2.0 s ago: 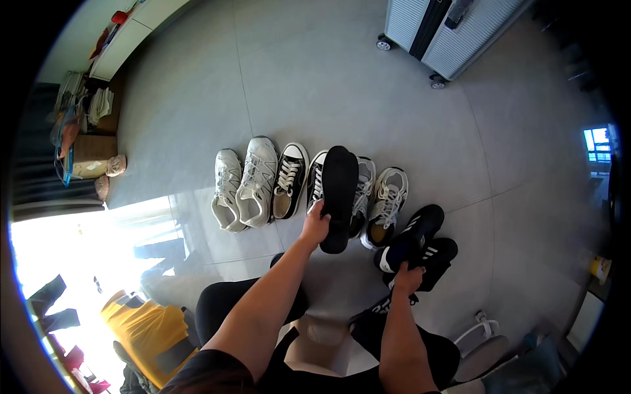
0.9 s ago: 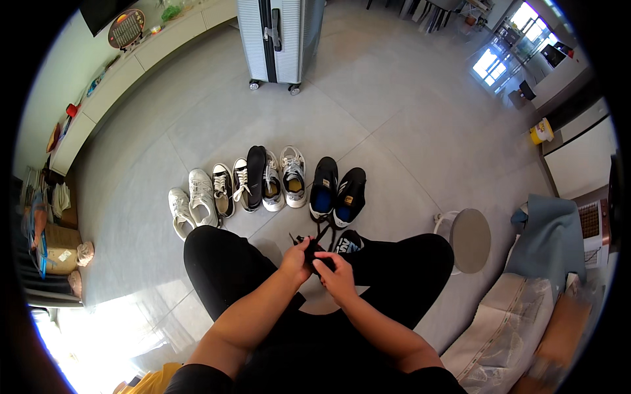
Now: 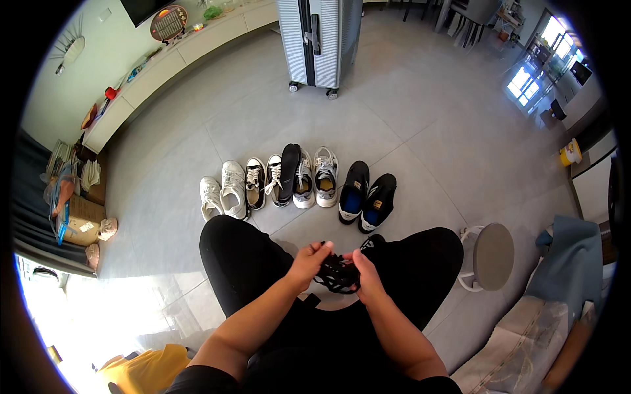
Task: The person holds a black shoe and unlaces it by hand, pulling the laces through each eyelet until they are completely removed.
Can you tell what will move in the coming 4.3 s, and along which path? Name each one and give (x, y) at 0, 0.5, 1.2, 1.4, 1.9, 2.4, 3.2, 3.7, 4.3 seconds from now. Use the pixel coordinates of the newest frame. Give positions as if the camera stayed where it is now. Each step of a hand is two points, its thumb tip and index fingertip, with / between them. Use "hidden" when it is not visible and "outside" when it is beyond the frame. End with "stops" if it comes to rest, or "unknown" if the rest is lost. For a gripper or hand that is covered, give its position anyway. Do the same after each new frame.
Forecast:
black insole: (290, 171) (288, 165) (329, 155) (370, 190) (376, 204) (345, 224) (350, 209) (356, 209) (355, 244)
black shoelace: (337, 273) (328, 192) (321, 169) stops
black shoelace: (337, 273) (328, 192) (321, 169) stops
left hand: (330, 242)/(330, 252) (298, 189)/(289, 193) (323, 202)/(322, 196) (343, 224)/(343, 213) (336, 226)/(334, 220) (338, 220)/(333, 214) (339, 225)/(337, 222) (344, 218)/(337, 216) (316, 183)/(323, 182)
right hand: (351, 253)/(344, 256) (335, 183)/(338, 182) (321, 186)/(328, 182) (369, 212)/(370, 209) (375, 228)/(372, 229) (350, 246)/(346, 249) (341, 225)/(363, 217) (353, 225)/(356, 225) (354, 217)/(355, 221)

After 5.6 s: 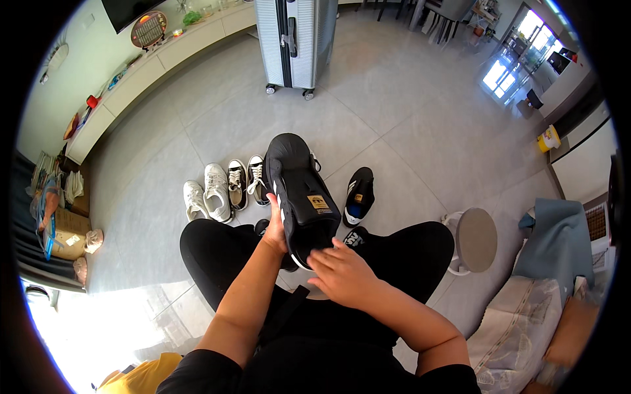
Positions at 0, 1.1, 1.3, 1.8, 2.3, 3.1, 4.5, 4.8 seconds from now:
black sneaker with white stripes: (301, 197) (329, 224) (325, 220) (311, 209) (330, 221) (328, 236) (318, 247) (325, 248)
black insole: (314, 236) hidden hidden hidden hidden (352, 192) (273, 166) (273, 166)
black shoelace: (302, 166) (302, 166) (302, 166) (302, 166) (302, 166) (302, 166) (318, 160) (344, 162)
black shoelace: (302, 166) (302, 166) (302, 166) (302, 166) (302, 166) (302, 166) (318, 160) (344, 162)
left hand: (264, 192)/(312, 187) (294, 213)/(333, 219) (287, 211)/(330, 217) (273, 202)/(321, 203) (310, 207)/(347, 220) (309, 218)/(331, 229) (305, 241)/(314, 253) (310, 243)/(318, 251)
right hand: (312, 284)/(312, 258) (320, 282)/(319, 281) (329, 279)/(316, 270) (323, 275)/(317, 265) (335, 267)/(337, 261) (358, 218)/(364, 216) (329, 165)/(328, 166) (360, 165)/(355, 162)

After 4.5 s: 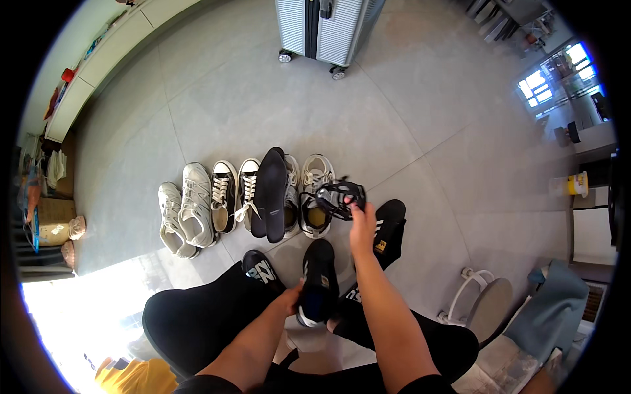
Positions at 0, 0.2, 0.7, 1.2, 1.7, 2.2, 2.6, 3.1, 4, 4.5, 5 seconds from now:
black shoelace: (337, 198) (380, 234) (399, 326) (320, 324) (235, 344) (344, 365) (351, 345) (351, 358) (312, 353) (316, 330) (329, 328)
black shoelace: (337, 198) (380, 235) (400, 339) (297, 358) (225, 372) outside (344, 385) outside outside (300, 385) (306, 381)
left hand: (304, 279)/(313, 288) (309, 273)/(318, 280) (361, 325)/(373, 293) (253, 328)/(258, 319) (163, 382)/(194, 376) outside (250, 365)/(243, 355) (213, 344)/(212, 330) (223, 348)/(236, 346) (127, 287)/(141, 288) (122, 256)/(132, 262)
right hand: (353, 208)/(351, 204) (401, 243)/(394, 233) (447, 353)/(422, 356) (496, 355)/(474, 356) (449, 371)/(468, 350) (421, 379)/(403, 374) (461, 360)/(442, 358) outside (360, 390)/(364, 374) (448, 341)/(449, 351) (494, 325)/(481, 336)

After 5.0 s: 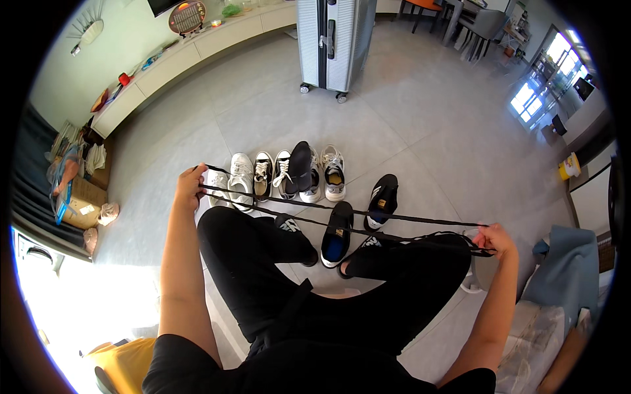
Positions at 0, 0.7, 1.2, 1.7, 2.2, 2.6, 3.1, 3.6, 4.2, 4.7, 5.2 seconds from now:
black shoelace: (345, 213) (379, 228) (375, 212) (387, 196) (456, 197) (415, 190) (366, 212) (350, 224) (346, 236) (337, 251) (340, 231)
black shoelace: (330, 225) (316, 215) (312, 202) (348, 201) (278, 155) (288, 174) stops
left hand: (203, 162)/(207, 170) (315, 158)/(324, 173) (315, 161)/(321, 169) (349, 204)/(353, 206) (276, 140)/(277, 145) (301, 166)/(292, 159) (354, 215)/(374, 227) (305, 223)/(303, 219) (211, 186)/(220, 186) (158, 212)/(162, 204) (249, 180)/(265, 185)
right hand: (480, 223)/(476, 240) (390, 188)/(367, 194) (406, 165)/(397, 176) (417, 167)/(411, 174) (473, 185)/(469, 190) (431, 180)/(426, 187) (356, 209)/(359, 209) (392, 203)/(400, 203) (469, 209)/(459, 215) (513, 243)/(506, 240) (433, 213)/(417, 221)

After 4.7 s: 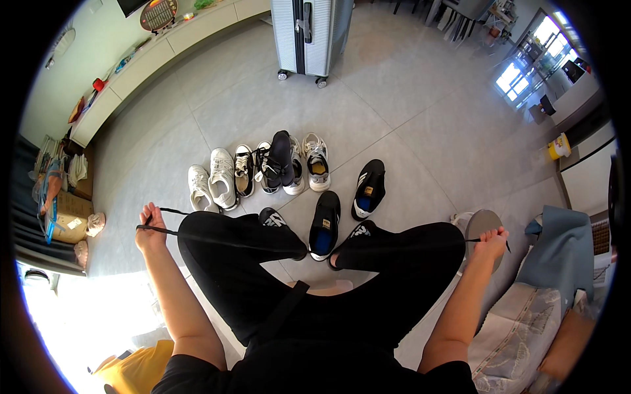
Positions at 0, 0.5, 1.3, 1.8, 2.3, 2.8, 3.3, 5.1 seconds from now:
black shoelace: (323, 250) (325, 232) (326, 268) (324, 269) (319, 267) (325, 267) (324, 274) (349, 196)
left hand: (140, 221)/(142, 212) (223, 185)/(240, 188) (332, 273)/(330, 262) (315, 271)/(317, 271) (321, 286)/(321, 287) (322, 272)/(322, 272) (322, 267)/(325, 268) (185, 183)/(191, 178)
right hand: (507, 230)/(500, 227) (424, 204)/(407, 214) (313, 278)/(311, 275) (309, 282)/(304, 282) (359, 253)/(349, 266) (342, 263)/(333, 269) (330, 268)/(325, 270) (486, 208)/(480, 204)

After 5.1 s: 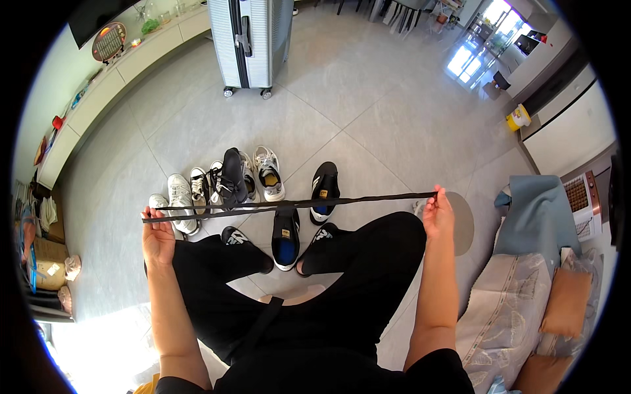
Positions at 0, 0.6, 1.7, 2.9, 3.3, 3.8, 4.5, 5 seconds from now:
black sneaker with white stripes: (286, 235) (286, 235) (286, 235) (286, 235) (286, 235) (287, 239) (274, 203) (269, 227)
black shoelace: (296, 204) (287, 214) (274, 234) (252, 206) (290, 225) (299, 203) (293, 216) hidden
left hand: (142, 215)/(147, 209) (147, 215)/(149, 206) (266, 217)/(272, 209) (123, 202)/(128, 198) (295, 208)/(299, 205) (277, 251)/(272, 252) (256, 213)/(243, 221) (240, 238)/(229, 249)
right hand: (444, 190)/(436, 188) (433, 187)/(426, 181) (270, 217)/(262, 207) (365, 192)/(366, 199) (287, 218)/(283, 214) (307, 196)/(304, 200) (285, 211)/(296, 200) (302, 155)/(316, 156)

